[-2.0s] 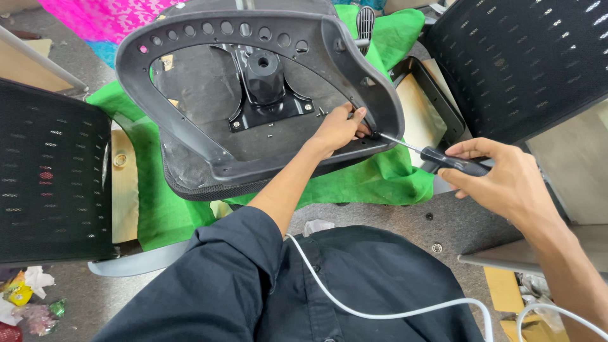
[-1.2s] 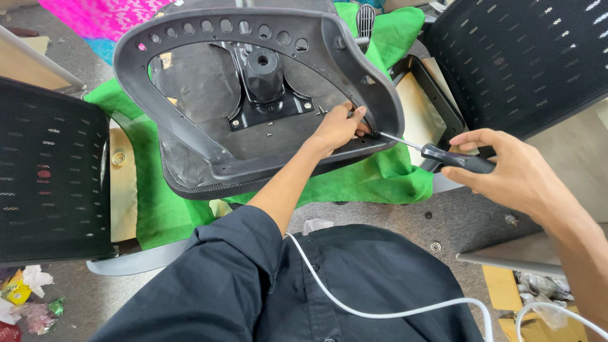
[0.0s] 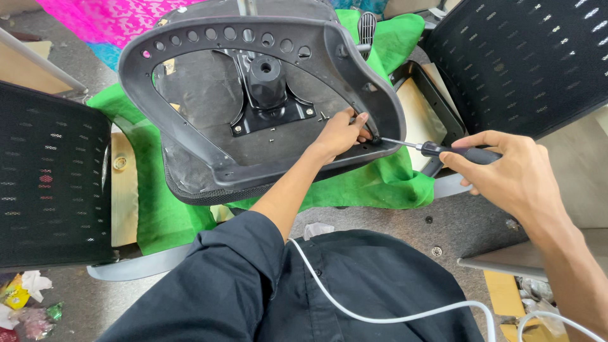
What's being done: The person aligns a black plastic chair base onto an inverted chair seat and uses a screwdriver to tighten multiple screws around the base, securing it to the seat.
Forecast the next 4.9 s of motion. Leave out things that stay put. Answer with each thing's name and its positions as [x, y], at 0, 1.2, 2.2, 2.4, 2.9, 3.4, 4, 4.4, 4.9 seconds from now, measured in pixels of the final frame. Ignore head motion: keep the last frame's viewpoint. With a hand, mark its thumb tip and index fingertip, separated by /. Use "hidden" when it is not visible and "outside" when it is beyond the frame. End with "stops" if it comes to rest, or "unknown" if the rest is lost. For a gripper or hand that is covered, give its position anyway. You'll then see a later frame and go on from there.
black-handled screwdriver: [438, 150] [437, 155] [435, 158] [437, 157] [437, 156] [435, 163] [436, 159] stops
right hand: [449, 158]/[461, 148] [456, 142]/[458, 151] [460, 144]/[458, 166] [446, 169]/[459, 153] [449, 170]/[454, 160] [438, 182]/[454, 165] [448, 167]/[444, 164] [447, 186]/[455, 156] [448, 168]/[449, 162]

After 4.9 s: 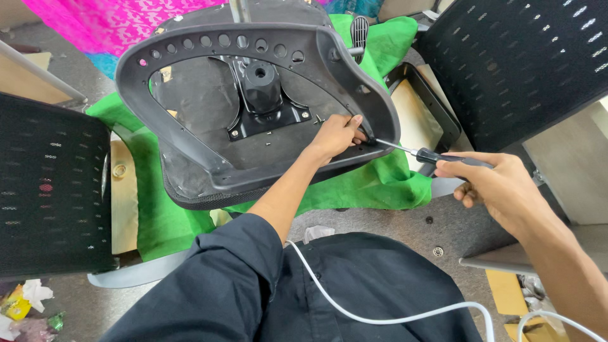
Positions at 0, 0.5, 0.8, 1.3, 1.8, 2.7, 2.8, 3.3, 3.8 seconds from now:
right hand: [443, 168]/[444, 162] [433, 178]/[431, 150] [443, 157]/[433, 155] [434, 178]/[434, 149] [438, 164]/[429, 172] [437, 166]/[428, 170] [437, 166]/[429, 173] [437, 182]/[433, 153] [443, 155]/[437, 174]

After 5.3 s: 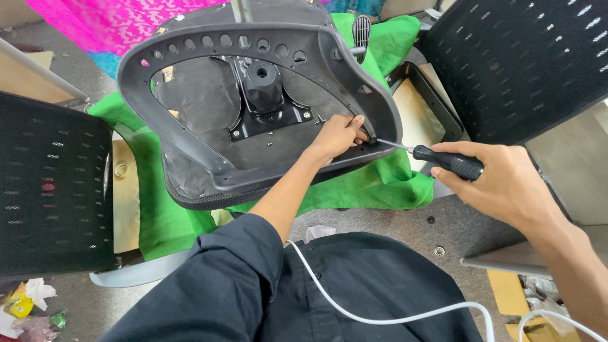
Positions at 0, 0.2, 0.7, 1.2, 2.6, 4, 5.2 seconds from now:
right hand: [434, 173]/[439, 150] [441, 167]/[443, 158] [438, 182]/[448, 156] [442, 160]/[441, 152] [428, 173]/[436, 151] [430, 167]/[435, 151] [434, 165]/[434, 150]

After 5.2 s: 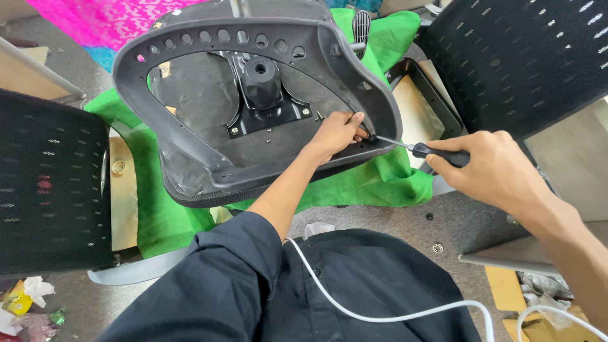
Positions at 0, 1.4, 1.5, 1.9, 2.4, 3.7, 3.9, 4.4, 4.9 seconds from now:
black-handled screwdriver: [425, 151] [428, 146] [430, 145] [429, 150] [392, 150] [373, 165] [371, 165] [363, 162] [357, 166]
small metal screw: [269, 130] [269, 130] [269, 130] [269, 130] hidden hidden hidden hidden [296, 146]
left hand: [361, 115]/[362, 128] [363, 115]/[364, 128] [363, 115]/[364, 127] [363, 115]/[363, 128] [291, 143]/[289, 138] [274, 138]/[274, 134] [274, 139]/[273, 136] [281, 135]/[281, 135] [290, 146]/[289, 146]
right hand: [437, 163]/[436, 147] [439, 153]/[438, 140] [446, 149]/[440, 143] [437, 155]/[439, 151] [403, 164]/[405, 149] [380, 178]/[386, 165] [380, 180]/[382, 163] [377, 176]/[373, 162] [368, 180]/[367, 167]

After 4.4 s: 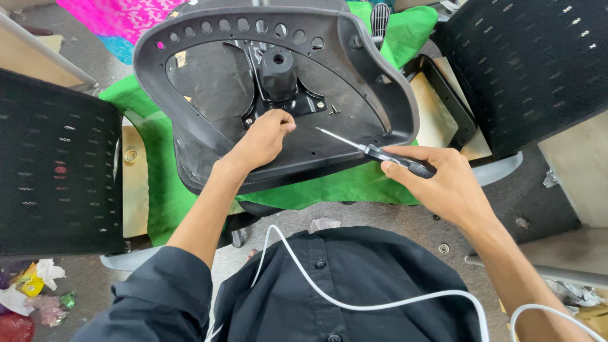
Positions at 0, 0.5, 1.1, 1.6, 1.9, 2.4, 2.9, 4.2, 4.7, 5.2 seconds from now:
black-handled screwdriver: [376, 153] [371, 158] [371, 162] [373, 162] [374, 162] [377, 155] [384, 148] [383, 148] [391, 95] [371, 61]
small metal screw: hidden [307, 136] [308, 139] [309, 140] [309, 141] [311, 132] [320, 122] [318, 120] [322, 60] [320, 55]
left hand: [292, 124]/[291, 125] [301, 136]/[300, 136] [300, 138]/[300, 137] [301, 139]/[301, 136] [303, 140]/[302, 136] [301, 124]/[297, 122] [308, 102]/[318, 111] [310, 117]/[316, 122] [316, 83]/[316, 75] [324, 65]/[319, 61]
right hand: [390, 168]/[386, 154] [381, 171]/[380, 159] [381, 173]/[381, 163] [391, 174]/[383, 163] [388, 178]/[381, 161] [392, 171]/[386, 156] [401, 163]/[398, 147] [397, 163]/[396, 147] [405, 115]/[405, 94] [379, 70]/[385, 57]

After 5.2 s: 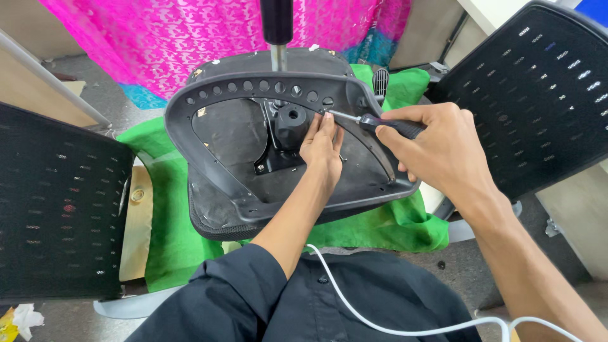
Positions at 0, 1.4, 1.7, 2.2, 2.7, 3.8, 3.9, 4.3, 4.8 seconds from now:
black-handled screwdriver: [373, 123] [365, 132] [365, 127] [363, 127] [366, 116] [360, 118] [362, 118] [358, 120] [354, 121]
right hand: [381, 131]/[385, 119] [377, 153]/[381, 126] [372, 141]/[380, 117] [373, 133]/[380, 133] [383, 140]/[384, 105] [365, 118]/[367, 114] [362, 128]/[366, 114] [359, 128]/[371, 113] [355, 114]/[365, 111]

